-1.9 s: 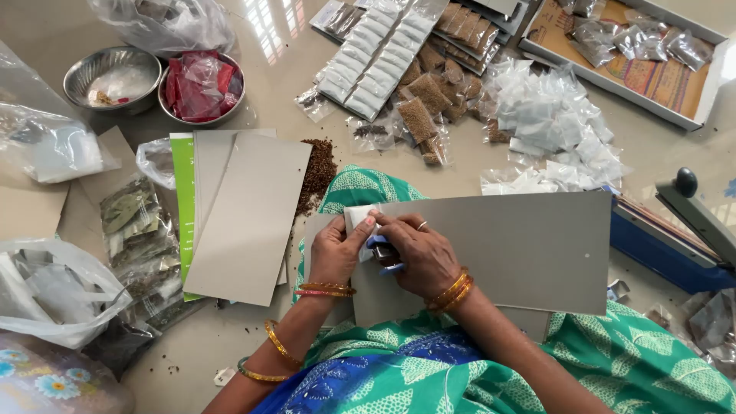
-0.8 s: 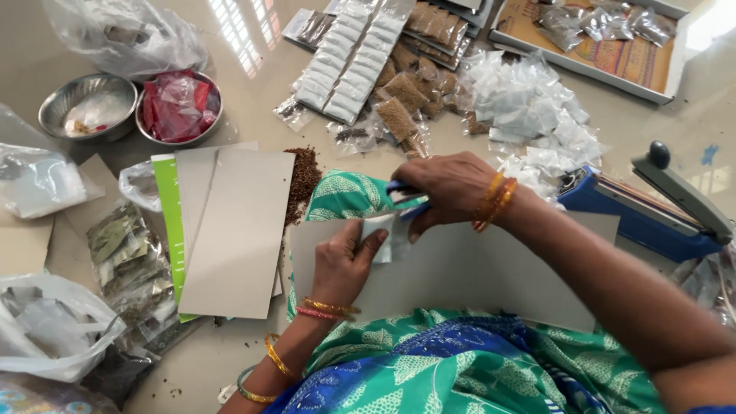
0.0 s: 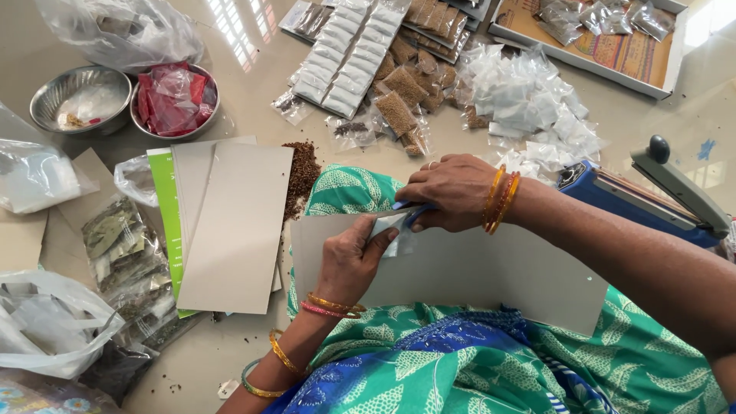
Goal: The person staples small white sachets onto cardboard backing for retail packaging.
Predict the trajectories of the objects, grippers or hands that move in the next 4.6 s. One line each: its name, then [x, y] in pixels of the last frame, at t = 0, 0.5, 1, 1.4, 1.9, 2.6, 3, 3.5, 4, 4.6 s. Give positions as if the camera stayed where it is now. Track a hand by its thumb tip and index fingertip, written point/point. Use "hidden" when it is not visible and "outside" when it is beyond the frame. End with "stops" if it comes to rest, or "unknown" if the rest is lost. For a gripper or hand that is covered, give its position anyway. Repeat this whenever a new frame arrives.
small blue stapler: [412, 212] [429, 238] [416, 238] [562, 106] [479, 156] [440, 189] [413, 216] [412, 204] [411, 209] [407, 203]
grey cardboard backing sheet with punched hole: [474, 270] [486, 277] [488, 273] [427, 230] [433, 235] [450, 205] [455, 207] [458, 201] stops
small white sachet: [391, 239] [403, 240] [403, 235] [318, 238] [333, 235] [338, 240] [339, 250] [344, 246] stops
small white sachet: hidden hidden hidden hidden hidden [381, 212] [364, 238] [372, 231] [365, 228] [366, 230]
left hand: [394, 230]/[387, 221] [405, 235]/[398, 228] [430, 250]/[416, 212] [317, 212]/[312, 207] [354, 207]/[351, 211] [343, 176]/[350, 209] [356, 212]/[353, 226] [362, 210]/[360, 220] [365, 221]/[363, 219] [368, 223]/[360, 219]
right hand: [419, 231]/[402, 202] [436, 263]/[402, 217] [425, 257]/[407, 227] [535, 121]/[545, 124] [490, 164]/[487, 150] [425, 206]/[435, 191] [390, 219]/[396, 207] [388, 229]/[403, 216] [391, 228]/[406, 216] [387, 229]/[402, 190]

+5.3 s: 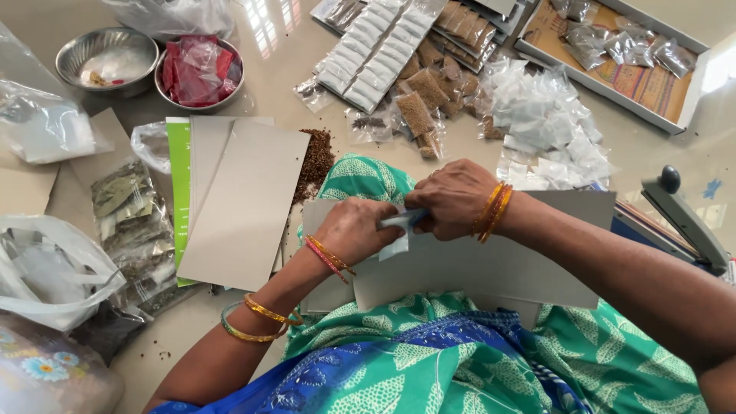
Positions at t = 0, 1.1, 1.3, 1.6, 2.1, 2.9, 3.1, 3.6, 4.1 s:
small blue stapler: [408, 217] [430, 236] [431, 236] [433, 216] [556, 191] [591, 126] [580, 111] [408, 199] [410, 191]
grey cardboard backing sheet with punched hole: [481, 253] [486, 273] [485, 273] [483, 273] [384, 229] [418, 193] [420, 194] [425, 179] [431, 183]
small white sachet: hidden hidden hidden hidden [272, 252] [317, 249] [325, 245] stops
small white sachet: [393, 240] hidden hidden [405, 245] [295, 247] [337, 232] [345, 228] stops
small white sachet: hidden hidden hidden hidden hidden hidden [505, 129] [363, 211] [369, 211]
left hand: [399, 234]/[396, 216] [420, 238]/[417, 226] [421, 239]/[420, 226] [413, 229]/[408, 212] [324, 227]/[325, 227] [356, 189]/[337, 208] [355, 158]/[364, 191] [366, 198]/[372, 197] [368, 210]/[369, 202]
right hand: [422, 227]/[424, 211] [445, 257]/[437, 222] [441, 256]/[441, 226] [447, 236]/[442, 200] [533, 201]/[545, 201] [572, 144]/[596, 132] [538, 110]/[546, 120] [382, 197]/[391, 194] [387, 200]/[399, 189]

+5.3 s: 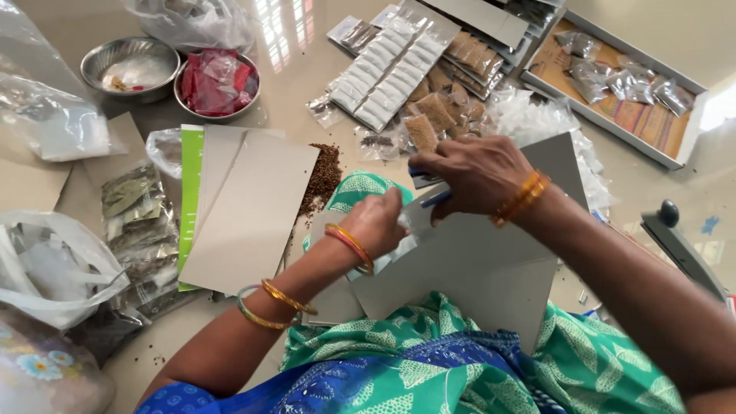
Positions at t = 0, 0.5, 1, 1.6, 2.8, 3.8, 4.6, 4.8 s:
small blue stapler: [430, 186] [424, 209] [423, 231] [426, 218] [578, 252] [537, 226] [516, 217] [517, 222]
grey cardboard backing sheet with punched hole: [471, 236] [474, 243] [473, 252] [480, 270] [452, 170] [442, 209] [436, 217] [440, 219]
small white sachet: hidden hidden hidden hidden [368, 239] [361, 254] [354, 258] [356, 258]
small white sachet: hidden hidden hidden hidden [379, 221] [376, 240] stops
small white sachet: [414, 221] [422, 233] hidden hidden [393, 201] [395, 226] stops
left hand: [408, 232]/[392, 207] [412, 233]/[399, 210] [409, 229]/[403, 205] [418, 237]/[422, 182] [387, 179]/[402, 171] [401, 205]/[412, 193] [397, 209]/[409, 199] [403, 204]/[416, 189]
right hand: [434, 223]/[419, 163] [444, 242]/[432, 195] [441, 254]/[450, 225] [447, 243]/[432, 209] [557, 254]/[575, 263] [521, 230]/[544, 227] [504, 228]/[532, 220] [510, 235]/[532, 226]

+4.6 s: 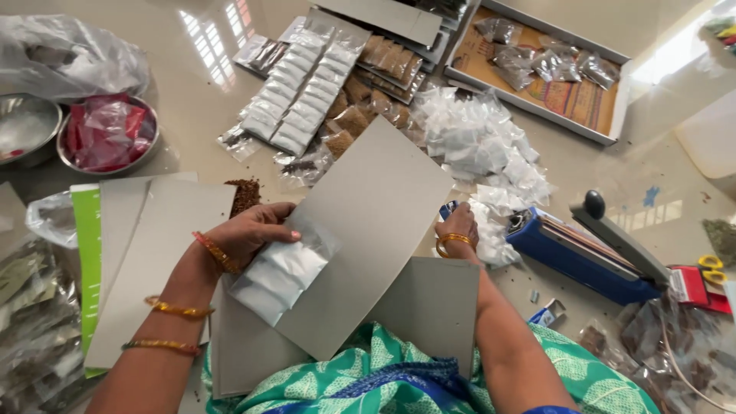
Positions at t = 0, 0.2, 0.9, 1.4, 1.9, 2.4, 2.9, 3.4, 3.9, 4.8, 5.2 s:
small blue stapler: [446, 212] [450, 215] [475, 169] [347, 215] [343, 211] [514, 288] outside [509, 410] [498, 402] stops
grey cardboard backing sheet with punched hole: [343, 236] [343, 239] [348, 236] [342, 223] [343, 221] [411, 251] [563, 379] [568, 370] [562, 371] [566, 373] [569, 375]
small white sachet: [258, 299] [256, 300] [261, 297] [254, 304] [253, 305] [304, 279] [440, 317] [435, 310] [430, 315] stops
small white sachet: [275, 279] [274, 278] [279, 275] [272, 282] [271, 284] [321, 272] [466, 322] [458, 315] [453, 319] stops
small white sachet: [296, 260] [294, 257] [299, 255] [289, 264] [287, 264] [341, 262] [489, 330] [480, 321] [474, 324] stops
small white sachet: hidden hidden [415, 185] [309, 242] [306, 242] [369, 250] [518, 338] [506, 329] stops
left hand: [296, 238]/[313, 222] [298, 233]/[315, 212] [293, 174]/[321, 212] [301, 237]/[318, 219] [297, 233]/[298, 233] [359, 225]/[355, 225] [526, 325]/[527, 310] [517, 320]/[517, 303] [515, 317]/[508, 308] [509, 328]/[503, 301] [516, 320]/[499, 296]
right hand: [437, 224]/[462, 211] [445, 230]/[464, 216] [425, 192]/[445, 173] [321, 229]/[335, 211] [314, 224]/[332, 208] [495, 266]/[504, 258] outside [493, 412]/[521, 358] [476, 413]/[506, 361] [481, 406]/[518, 343] [477, 406]/[518, 348]

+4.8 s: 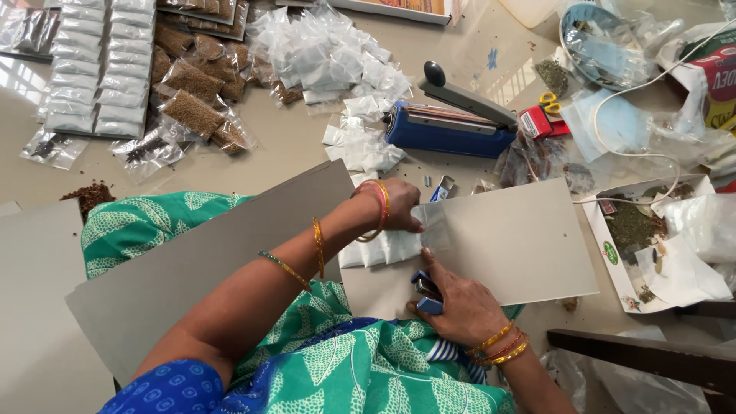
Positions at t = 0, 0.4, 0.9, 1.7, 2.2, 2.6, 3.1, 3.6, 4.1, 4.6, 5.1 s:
small blue stapler: [427, 293] [427, 294] [429, 289] [480, 214] [473, 222] [478, 233] [480, 218] [477, 136] [401, 140] [419, 130] [505, 222]
grey cardboard backing sheet with punched hole: [471, 247] [475, 248] [474, 249] [467, 255] [478, 277] [477, 285] [476, 278] [476, 245] [365, 229] [341, 241] [352, 208]
small white sachet: [351, 254] [354, 251] [354, 249] [356, 250] hidden hidden hidden hidden [241, 243] [239, 250] [246, 233]
small white sachet: [373, 251] [375, 248] [375, 245] [379, 245] hidden hidden hidden [385, 240] [267, 236] [265, 241] [268, 221]
small white sachet: [393, 246] [395, 244] [395, 242] [399, 243] hidden hidden hidden [408, 234] [291, 225] [282, 231] [287, 211]
small white sachet: [414, 239] [415, 238] [417, 234] [425, 234] [452, 245] [450, 246] [447, 246] [435, 231] [319, 224] [302, 228] [313, 201]
handful of small white sachets: hidden hidden hidden hidden hidden hidden hidden [379, 148] [386, 154] [413, 143] [407, 299]
left hand: [419, 232]/[409, 211] [422, 222]/[404, 208] [414, 227]/[411, 208] [425, 221]/[419, 202] [456, 232]/[460, 216] [464, 229]/[468, 214] [456, 233]/[455, 212] [438, 221]/[436, 198] [315, 206]/[308, 190] [311, 207]/[303, 203] [321, 173]/[315, 168]
right hand: [412, 306]/[427, 241] [409, 307]/[429, 245] [417, 302]/[431, 241] [456, 242]/[486, 195] [484, 261]/[476, 220] [478, 261]/[485, 232] [485, 237]/[477, 212] [501, 153]/[486, 133] [392, 154]/[398, 130] [423, 142]/[428, 116] [493, 241]/[506, 205]

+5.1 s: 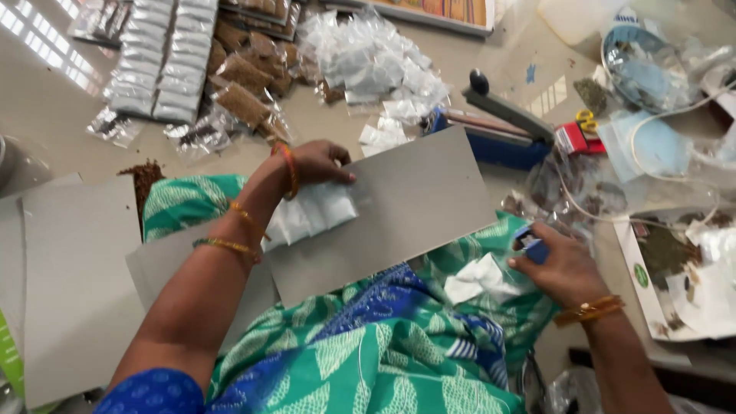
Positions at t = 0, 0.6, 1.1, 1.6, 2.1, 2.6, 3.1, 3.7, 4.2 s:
small blue stapler: [529, 244] [495, 213] [456, 233] [476, 203] [400, 202] [400, 203] [400, 198] [391, 167] [386, 175]
grey cardboard backing sheet with punched hole: [377, 215] [363, 220] [363, 220] [363, 220] [371, 233] [370, 231] [377, 234] [374, 236] [370, 237]
small white sachet: [274, 230] [255, 237] [255, 237] [255, 237] [258, 247] [262, 248] [267, 251] stops
small white sachet: [294, 221] [281, 225] [281, 225] [281, 225] [285, 234] [289, 238] [291, 242] stops
small white sachet: [315, 213] [303, 217] [303, 217] [303, 217] [306, 225] [310, 230] [312, 234] stops
small white sachet: [339, 205] [326, 209] [326, 209] [326, 209] [324, 218] [329, 223] [332, 226] stops
small white sachet: hidden [436, 243] [405, 227] [448, 232] [354, 208] [357, 209] [358, 215] stops
left hand: [350, 179]/[344, 174] [426, 227]/[438, 225] [389, 205]/[397, 197] [342, 131]/[341, 145] [368, 153]/[356, 180] [357, 199]/[358, 177] [352, 204]/[366, 175] [353, 203]/[368, 176] [353, 202]/[366, 184]
right hand: [515, 261]/[532, 227] [460, 224]/[470, 205] [435, 224]/[444, 210] [454, 216]/[472, 189] [370, 203]/[390, 189] [374, 201]/[393, 189] [376, 203]/[397, 189] [382, 184]/[391, 152] [383, 191]/[386, 160]

